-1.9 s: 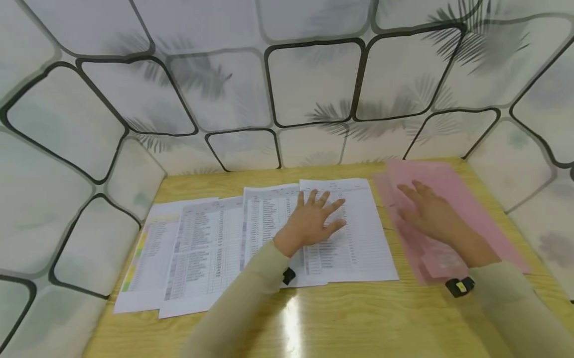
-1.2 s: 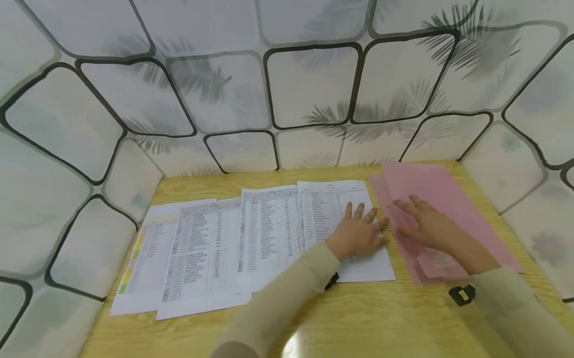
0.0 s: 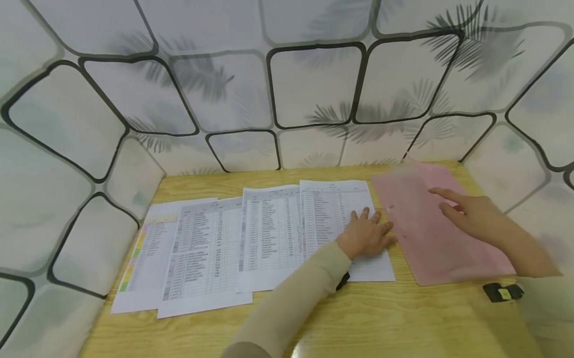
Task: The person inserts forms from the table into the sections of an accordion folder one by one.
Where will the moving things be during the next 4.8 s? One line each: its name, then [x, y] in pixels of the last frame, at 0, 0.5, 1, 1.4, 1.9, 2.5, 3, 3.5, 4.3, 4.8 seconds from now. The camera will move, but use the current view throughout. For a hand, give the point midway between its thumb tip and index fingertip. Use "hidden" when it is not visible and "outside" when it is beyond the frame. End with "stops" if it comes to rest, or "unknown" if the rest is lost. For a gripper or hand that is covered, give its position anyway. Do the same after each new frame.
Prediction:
white printed form: [344, 228] [344, 228] [344, 228] [344, 228] [344, 228] [344, 228] [348, 229] [349, 228] [341, 215] [355, 204]
left hand: [395, 230] [394, 231] [396, 230] [379, 207] [320, 193] [301, 209] [305, 211] [307, 210] [302, 200] [311, 189]
right hand: [433, 197] [461, 183] [457, 184] [453, 184] [451, 186] [449, 187] stops

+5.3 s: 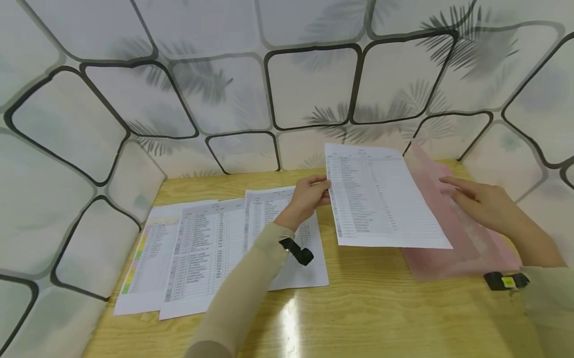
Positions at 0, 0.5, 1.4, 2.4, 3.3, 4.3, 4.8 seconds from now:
white printed form: [377, 194] [386, 197] [403, 202] [404, 200] [418, 207] [425, 206] [424, 203]
left hand: [330, 180] [343, 178] [360, 182] [358, 180] [382, 187] [392, 189] [394, 194]

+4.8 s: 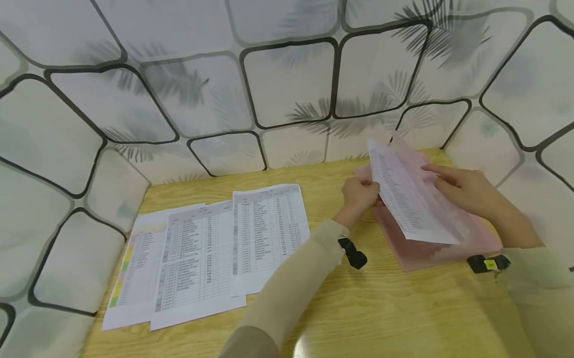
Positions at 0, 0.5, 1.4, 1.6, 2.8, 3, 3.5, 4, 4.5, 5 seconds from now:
pink accordion folder: [431, 209] [430, 209] [428, 211] [427, 211] [422, 208] stops
left hand: [380, 187] [387, 188] [390, 191] [389, 191] [317, 197] [291, 200] [246, 206] [230, 213] [232, 217] [236, 217]
right hand: [427, 172] [425, 173] [420, 174] [421, 177] [416, 176] stops

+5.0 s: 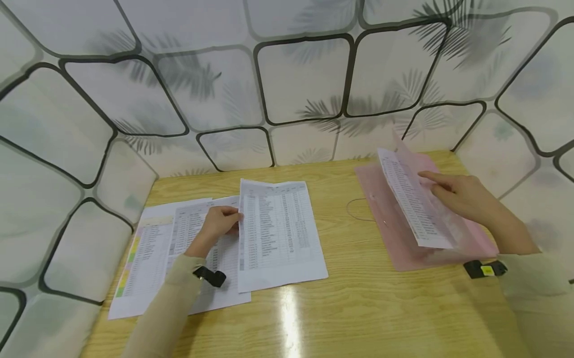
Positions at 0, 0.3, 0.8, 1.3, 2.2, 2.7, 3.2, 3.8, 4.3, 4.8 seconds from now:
white printed form: [279, 231] [282, 225] [297, 218] [320, 208] [348, 202] [358, 203] [361, 212] [368, 204] [372, 206] [376, 207]
left hand: [242, 213] [243, 207] [256, 202] [278, 192] [304, 187] [314, 186] [315, 193] [328, 188] [333, 192] [339, 188]

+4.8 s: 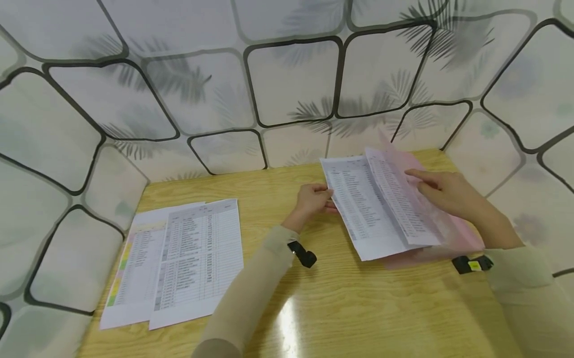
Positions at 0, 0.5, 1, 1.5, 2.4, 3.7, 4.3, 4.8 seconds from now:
pink accordion folder: [424, 209] [425, 209] [425, 211] [421, 210] [419, 211] [415, 214] [413, 214] [410, 213]
white printed form: [369, 207] [375, 206] [379, 207] [379, 207] [383, 207] [382, 207] [375, 208] [375, 208]
left hand: [332, 189] [340, 189] [349, 191] [353, 193] [361, 195] [361, 196] [339, 193] [281, 196]

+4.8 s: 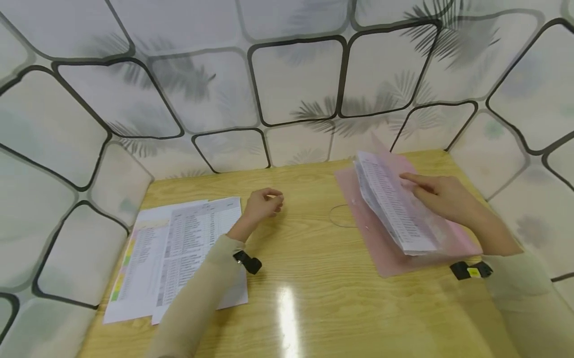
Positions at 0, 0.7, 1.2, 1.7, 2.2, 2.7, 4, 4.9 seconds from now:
white printed form: [203, 257] [203, 257] [203, 257] [203, 257] [202, 256] [203, 255] [217, 252] [260, 234]
left hand: [283, 195] [222, 211] [182, 224] [168, 233] [168, 238] [172, 242] [181, 232] [224, 215]

